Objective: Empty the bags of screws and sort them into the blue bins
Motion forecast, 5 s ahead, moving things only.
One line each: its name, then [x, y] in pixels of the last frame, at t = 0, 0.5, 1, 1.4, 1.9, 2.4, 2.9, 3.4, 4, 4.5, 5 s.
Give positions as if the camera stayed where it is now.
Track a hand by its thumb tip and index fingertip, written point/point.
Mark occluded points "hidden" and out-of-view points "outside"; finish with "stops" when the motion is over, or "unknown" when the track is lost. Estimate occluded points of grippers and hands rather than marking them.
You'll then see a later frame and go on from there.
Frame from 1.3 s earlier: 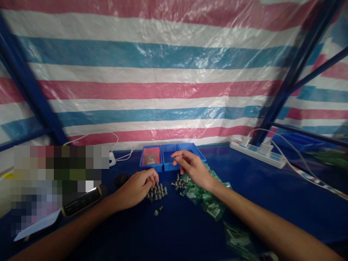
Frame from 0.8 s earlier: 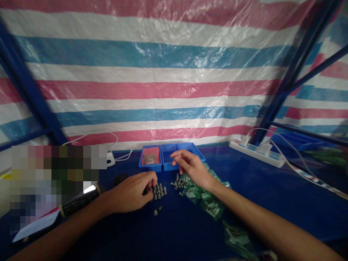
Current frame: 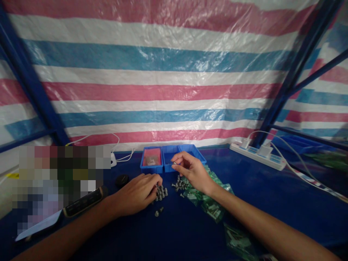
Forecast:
left hand: [156, 189]/[160, 189] [156, 187]/[161, 188] [156, 186]/[161, 188] [158, 186]/[161, 189] [156, 183]/[163, 183] [155, 183]/[163, 184] [154, 185]/[165, 183] [153, 186]/[167, 183] [156, 183]/[166, 180] [153, 179]/[161, 181] [156, 181]/[160, 185]
right hand: [173, 165]/[173, 161] [176, 159]/[173, 156] [172, 167]/[173, 163] stops

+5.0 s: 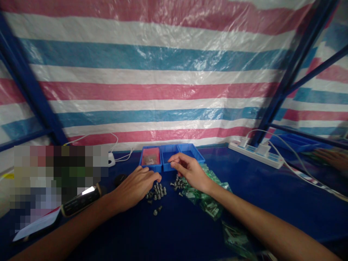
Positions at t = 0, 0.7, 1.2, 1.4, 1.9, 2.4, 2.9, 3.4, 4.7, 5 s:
left hand: [155, 181]/[159, 184] [153, 180]/[159, 183] [152, 181]/[158, 185] [152, 187]/[159, 185] [150, 192]/[161, 185] [154, 189]/[161, 185] [154, 189]/[160, 184] [154, 189]/[161, 184] [156, 187]/[159, 185] [156, 187]/[159, 185]

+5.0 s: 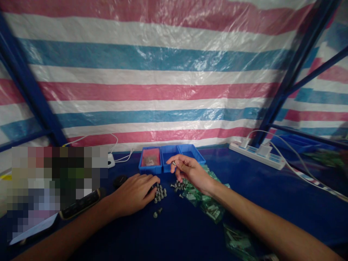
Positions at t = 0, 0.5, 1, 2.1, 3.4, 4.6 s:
small silver screw: hidden hidden hidden hidden [168, 178] [173, 165]
left hand: [156, 189]/[159, 187] [156, 189]/[160, 186] [166, 207]/[170, 188] [164, 195]/[161, 191] [164, 196]/[163, 191] [164, 197]/[164, 197]
right hand: [173, 161]/[169, 164] [172, 169]/[171, 169] [180, 163]/[174, 163] [167, 194]/[165, 191] [168, 178]/[169, 180] [174, 166]/[170, 164]

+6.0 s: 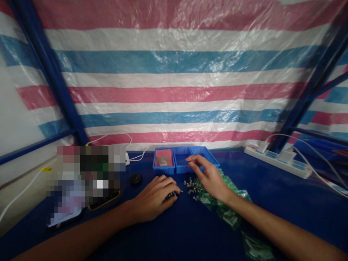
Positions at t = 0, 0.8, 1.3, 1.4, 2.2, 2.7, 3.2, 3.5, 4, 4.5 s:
right hand: [191, 163]/[187, 161] [189, 166]/[184, 163] [189, 164]/[185, 162] [190, 161]/[185, 162] [184, 171]/[188, 167] [189, 161]/[185, 162] [186, 167]/[188, 163] [189, 161]/[187, 161] [187, 165]/[188, 160] [191, 159]/[187, 161]

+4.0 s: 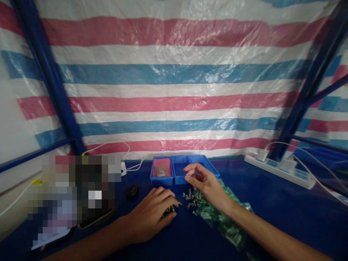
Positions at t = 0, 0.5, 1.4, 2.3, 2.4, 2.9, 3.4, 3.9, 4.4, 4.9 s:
right hand: [185, 176]/[186, 171] [189, 170]/[186, 172] [187, 172]/[186, 170] [189, 170]/[185, 171] [189, 170]/[185, 172] [183, 179]/[186, 176] [187, 172]/[183, 174] [183, 177]/[184, 173] [187, 172]/[184, 174] [184, 176]/[184, 173]

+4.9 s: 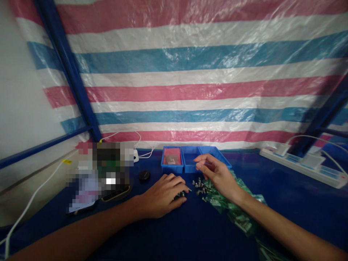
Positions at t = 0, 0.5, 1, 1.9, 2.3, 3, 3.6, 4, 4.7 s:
right hand: [196, 164]/[195, 162] [198, 162]/[196, 161] [194, 167]/[196, 164] [197, 163]/[199, 159] [200, 159]/[197, 159] [196, 164]/[203, 161] [200, 161]/[204, 159] [204, 162]/[200, 165] [194, 187]/[194, 186]

